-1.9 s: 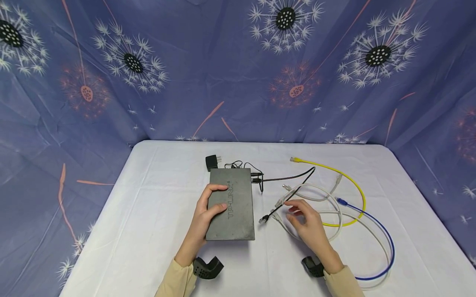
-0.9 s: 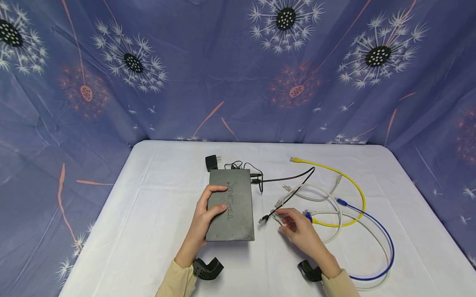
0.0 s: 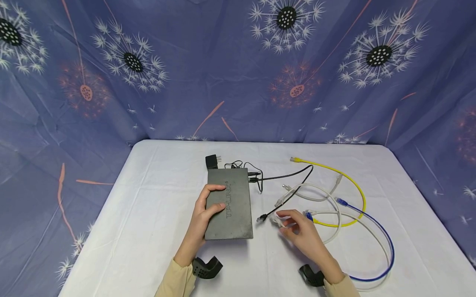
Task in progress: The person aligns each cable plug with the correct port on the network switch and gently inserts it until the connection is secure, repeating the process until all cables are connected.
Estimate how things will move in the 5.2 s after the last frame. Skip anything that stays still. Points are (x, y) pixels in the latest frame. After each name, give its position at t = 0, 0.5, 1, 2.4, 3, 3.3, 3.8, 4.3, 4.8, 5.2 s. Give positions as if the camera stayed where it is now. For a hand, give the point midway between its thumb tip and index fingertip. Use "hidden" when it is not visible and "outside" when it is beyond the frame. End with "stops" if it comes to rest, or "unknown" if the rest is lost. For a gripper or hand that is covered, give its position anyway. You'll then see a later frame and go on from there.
white ethernet cable: (340, 218) (339, 217) (333, 203) (302, 184) (292, 185) (290, 187) (281, 190) (316, 212) stops
right hand: (283, 223) (291, 217) (300, 200) (299, 183) (290, 185) (285, 186) (275, 189) (269, 188) stops

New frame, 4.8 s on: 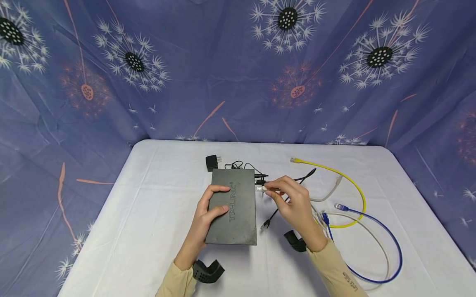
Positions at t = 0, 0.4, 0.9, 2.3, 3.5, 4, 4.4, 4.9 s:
white ethernet cable: (316, 213) (316, 213) (315, 213) (314, 213) (311, 210) (280, 191) (298, 202) (298, 202)
right hand: (269, 190) (268, 190) (269, 192) (270, 194) (267, 190) (277, 190) (288, 192) (307, 198)

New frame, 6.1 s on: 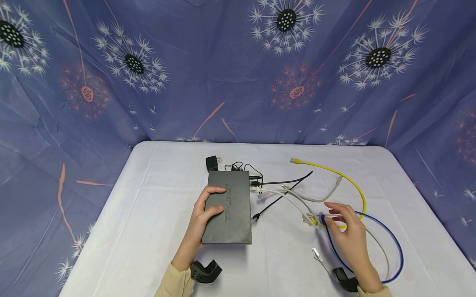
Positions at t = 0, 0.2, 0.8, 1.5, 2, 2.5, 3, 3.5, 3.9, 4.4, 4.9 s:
blue ethernet cable: (399, 272) (399, 272) (399, 272) (398, 272) (397, 272) (396, 271) (398, 268) (398, 259) (400, 254) (393, 240) (349, 222)
right hand: (332, 212) (331, 214) (332, 221) (330, 225) (331, 223) (336, 217) (341, 213) (340, 208) (338, 206) (323, 203) (299, 202)

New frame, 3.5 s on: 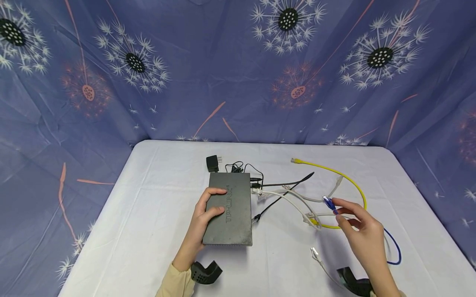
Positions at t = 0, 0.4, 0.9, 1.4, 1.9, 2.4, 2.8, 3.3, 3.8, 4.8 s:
blue ethernet cable: (399, 260) (402, 255) (395, 240) (351, 223) (342, 215) (339, 208) (337, 205) (335, 204) stops
right hand: (341, 209) (339, 206) (324, 203) (300, 202) (285, 201) (277, 202) (271, 202) stops

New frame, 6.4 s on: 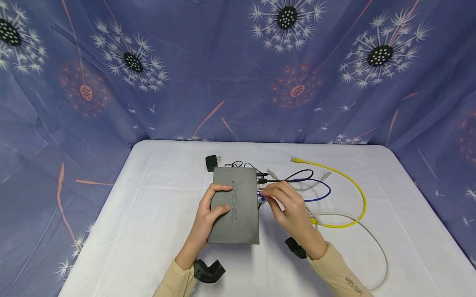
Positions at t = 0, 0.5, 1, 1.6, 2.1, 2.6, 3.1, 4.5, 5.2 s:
right hand: (267, 195) (275, 195) (292, 195) (312, 198) (327, 204) (331, 213) (335, 228) (326, 254) (323, 261)

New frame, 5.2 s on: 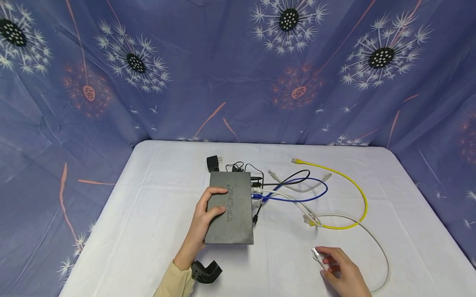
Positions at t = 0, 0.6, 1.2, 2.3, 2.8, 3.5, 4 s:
long light gray ethernet cable: (388, 261) (388, 260) (385, 259) (378, 251) (372, 248) (362, 245) (354, 242)
right hand: (324, 262) (328, 259) (330, 250) (324, 234) (312, 229) (296, 221) (285, 219)

